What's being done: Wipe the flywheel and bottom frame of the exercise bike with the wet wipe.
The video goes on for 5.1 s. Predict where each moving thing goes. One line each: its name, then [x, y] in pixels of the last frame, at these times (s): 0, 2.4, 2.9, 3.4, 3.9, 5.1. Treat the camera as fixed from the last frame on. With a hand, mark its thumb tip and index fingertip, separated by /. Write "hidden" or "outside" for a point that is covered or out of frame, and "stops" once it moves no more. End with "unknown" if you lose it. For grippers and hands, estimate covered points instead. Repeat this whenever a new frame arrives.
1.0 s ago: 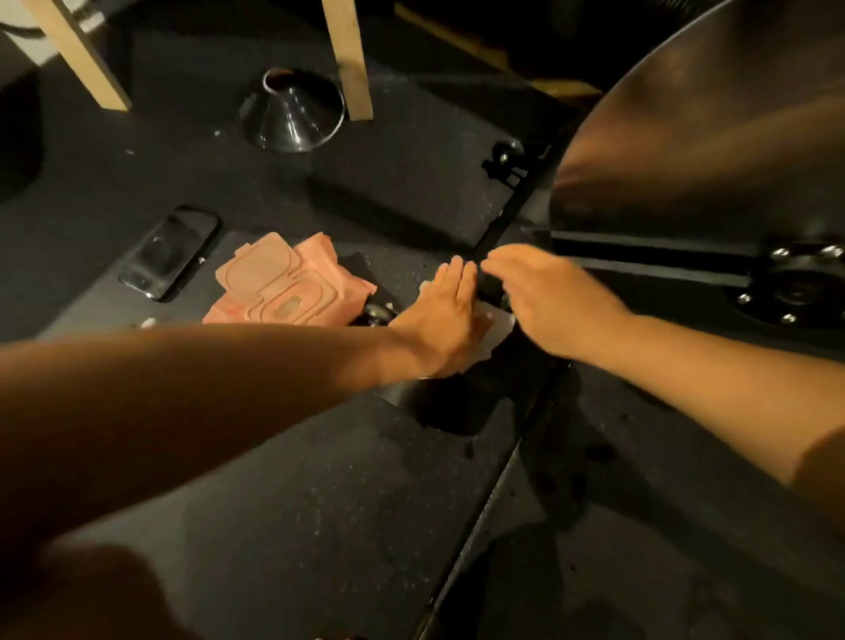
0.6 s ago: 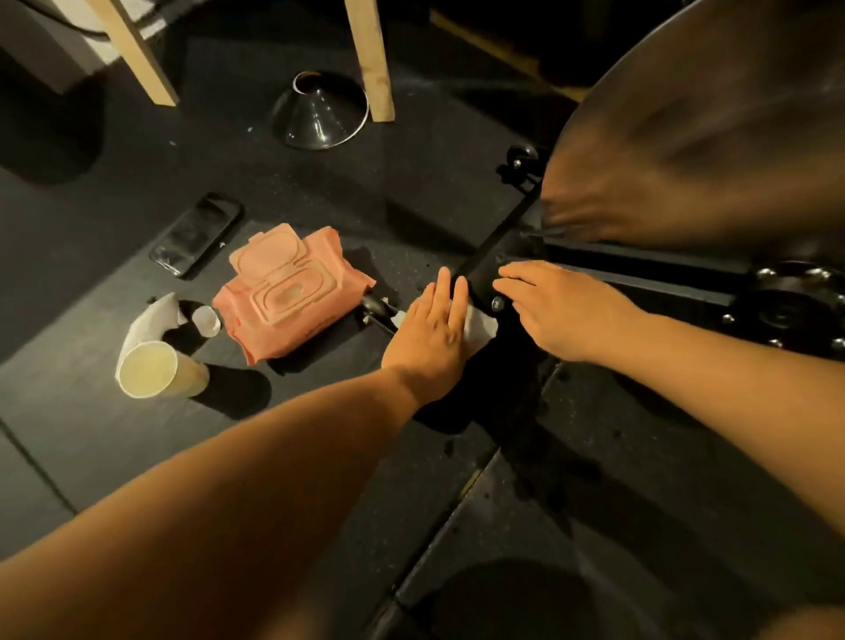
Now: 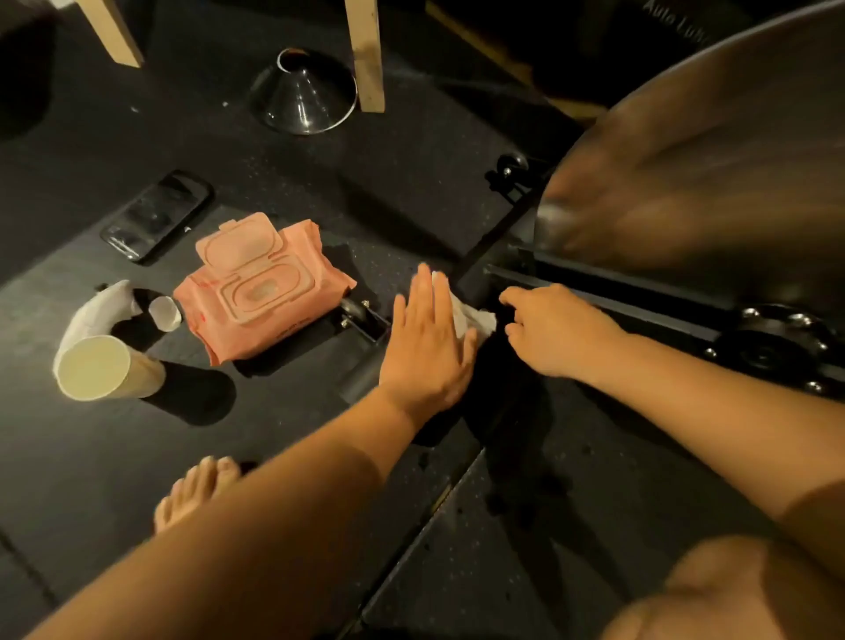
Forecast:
white wet wipe: [467, 319] [569, 160] [578, 157] [587, 152] [509, 258] [475, 290]
left hand: [477, 331]/[437, 279] [591, 203]/[609, 160] unknown

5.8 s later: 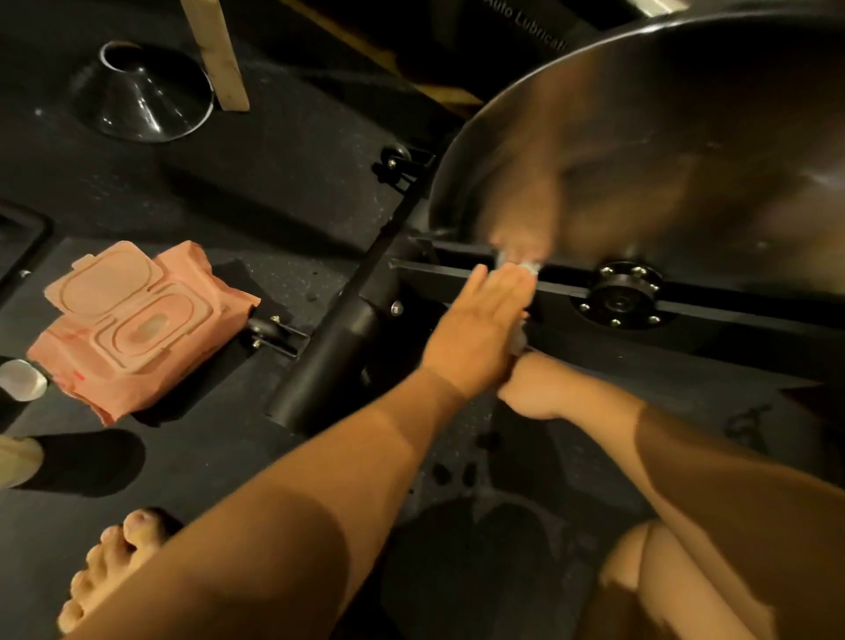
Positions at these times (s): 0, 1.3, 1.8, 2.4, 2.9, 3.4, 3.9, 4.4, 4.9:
white wet wipe: [520, 297] [576, 349] [593, 349] [614, 349] [543, 333] [532, 333] [784, 384] [589, 341] [642, 297]
left hand: [508, 325]/[521, 280] [552, 335]/[563, 345] [527, 344]/[544, 341] [592, 345]/[593, 337] [516, 323]/[519, 324] [505, 325]/[506, 327] [694, 362]/[705, 356] [558, 334]/[562, 320] [574, 330]/[577, 317]
right hand: [500, 387]/[501, 394] [613, 320]/[583, 346] unknown

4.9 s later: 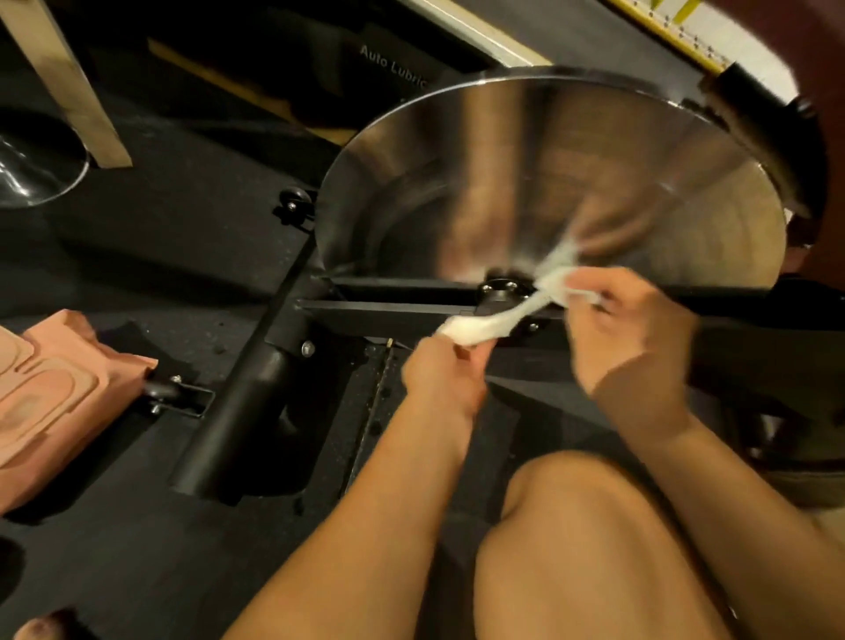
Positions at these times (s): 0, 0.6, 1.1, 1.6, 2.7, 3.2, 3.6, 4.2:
white wet wipe: [518, 309] [557, 231] [445, 302] [353, 361] hidden hidden hidden hidden
left hand: [471, 345]/[475, 333] [517, 243]/[521, 238] unknown
right hand: [580, 294]/[562, 278] [575, 250]/[571, 234] unknown

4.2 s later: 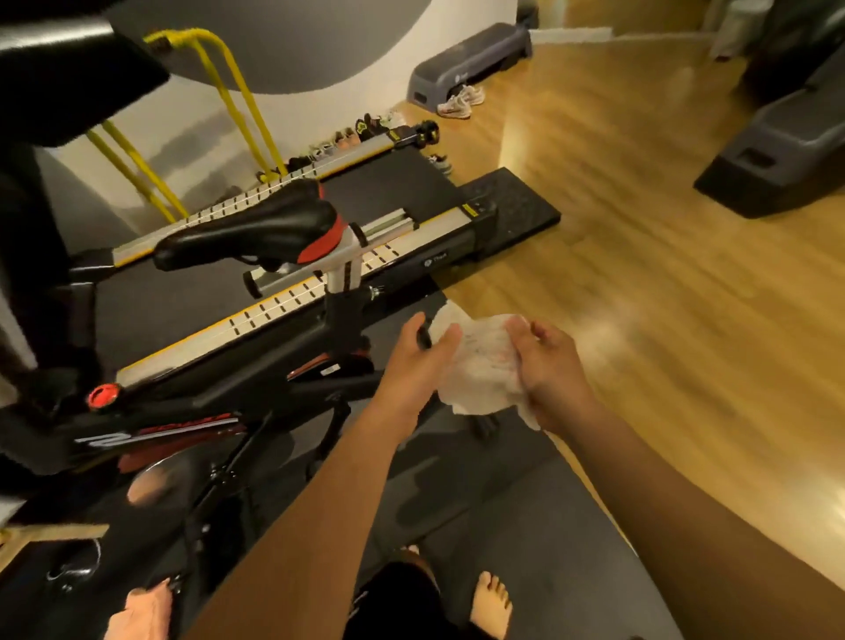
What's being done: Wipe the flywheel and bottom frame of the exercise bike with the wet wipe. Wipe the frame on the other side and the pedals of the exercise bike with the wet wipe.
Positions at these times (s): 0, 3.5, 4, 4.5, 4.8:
white wet wipe: [481, 364] hidden hidden [42, 418] [14, 426]
left hand: [458, 326]/[431, 310] [196, 274]/[178, 304] [214, 360]/[204, 396] [217, 375]/[222, 397] [206, 367]/[172, 377]

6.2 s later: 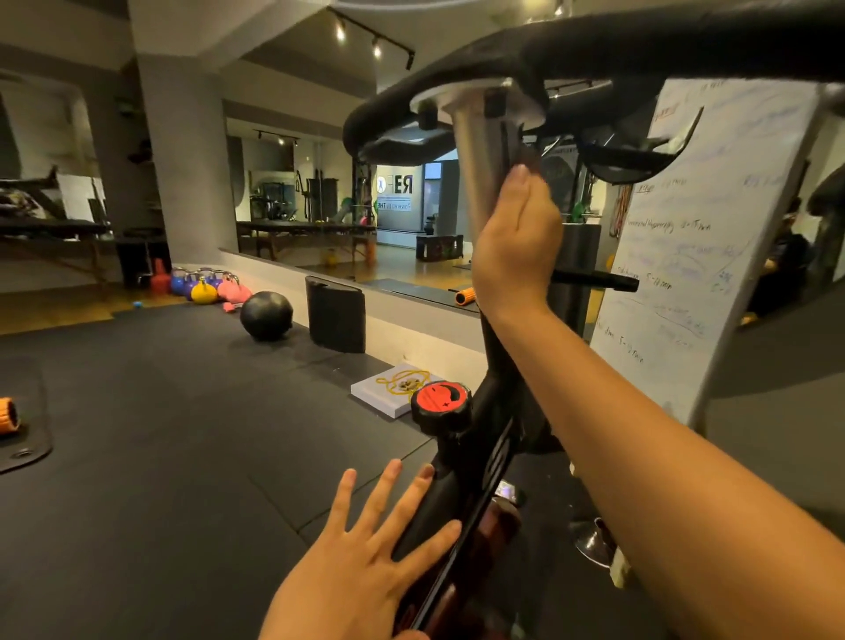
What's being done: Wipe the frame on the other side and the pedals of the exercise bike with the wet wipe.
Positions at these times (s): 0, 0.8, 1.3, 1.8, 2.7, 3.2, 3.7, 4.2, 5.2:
white wet wipe: [493, 395] [472, 277] [542, 335] [540, 376] [489, 382] [545, 385] [551, 374] [554, 335] [452, 565]
left hand: outside/[433, 531] [447, 623]/[471, 517] [439, 618]/[469, 516] [442, 619]/[468, 517] [426, 603]/[436, 512] [445, 594]/[441, 492] [456, 627]/[453, 506] [461, 632]/[459, 501] [458, 614]/[452, 486]
right hand: [521, 168]/[487, 193] [468, 245]/[507, 200] [523, 351]/[520, 356] [523, 384]/[518, 394] [485, 427]/[487, 392] [514, 424]/[510, 408] [507, 395]/[532, 379] [513, 361]/[545, 343] [404, 584]/[437, 535]

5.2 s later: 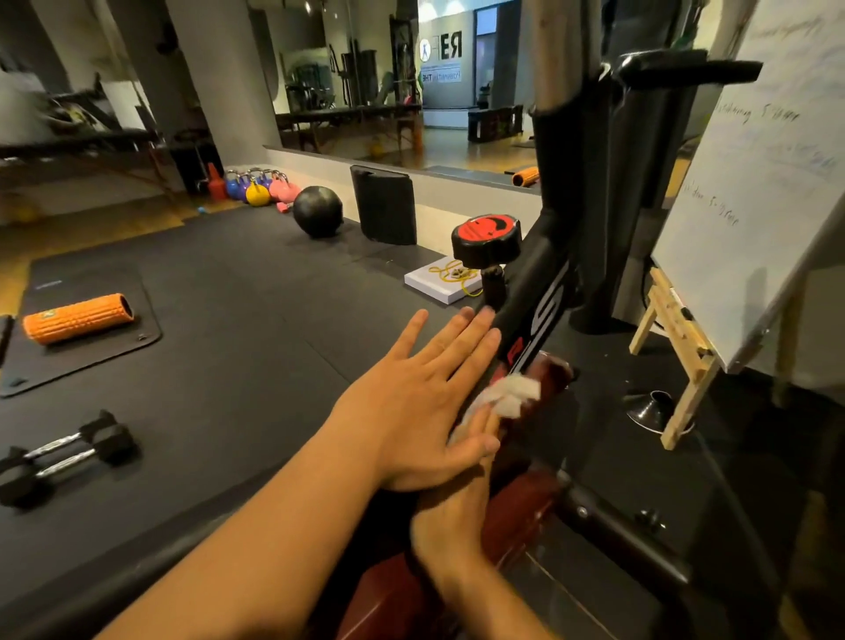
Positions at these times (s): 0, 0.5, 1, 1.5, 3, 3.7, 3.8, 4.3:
white wet wipe: [499, 399] [511, 304] [603, 221] [590, 117] [554, 212] [443, 430] [424, 440] [302, 501]
left hand: [503, 431]/[499, 322] [474, 405]/[497, 322] [457, 411]/[493, 328] [459, 408]/[494, 323] [460, 410]/[495, 321] [443, 438]/[464, 360] [401, 524]/[421, 433] outside
right hand: [452, 410]/[486, 376] [496, 363]/[514, 317] [563, 272]/[560, 247] [574, 160]/[578, 132] [547, 208]/[543, 203] [441, 444]/[444, 450] [411, 489]/[414, 483] [335, 509]/[332, 503]

